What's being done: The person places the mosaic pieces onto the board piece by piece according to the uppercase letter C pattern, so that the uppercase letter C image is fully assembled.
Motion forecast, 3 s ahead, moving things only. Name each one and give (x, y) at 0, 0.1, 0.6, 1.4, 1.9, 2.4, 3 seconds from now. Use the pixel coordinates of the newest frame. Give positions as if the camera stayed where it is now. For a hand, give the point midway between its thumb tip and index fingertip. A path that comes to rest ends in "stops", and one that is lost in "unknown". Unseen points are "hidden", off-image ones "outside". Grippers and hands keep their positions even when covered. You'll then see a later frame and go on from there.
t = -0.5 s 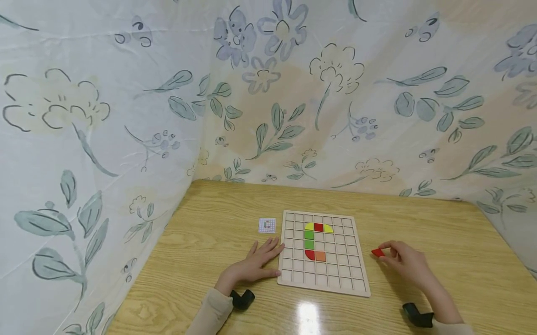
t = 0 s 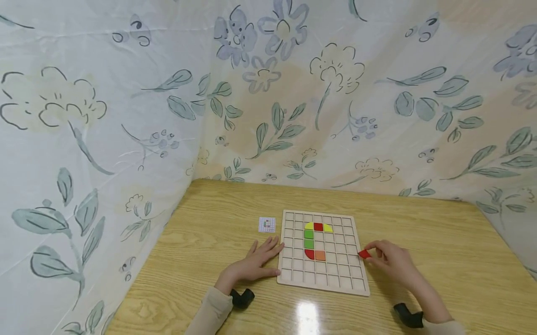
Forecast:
red quarter-circle mosaic piece: (364, 254) (361, 254) (344, 256) (331, 258) stops
right hand: (368, 256) (365, 257) (348, 257) (334, 259) stops

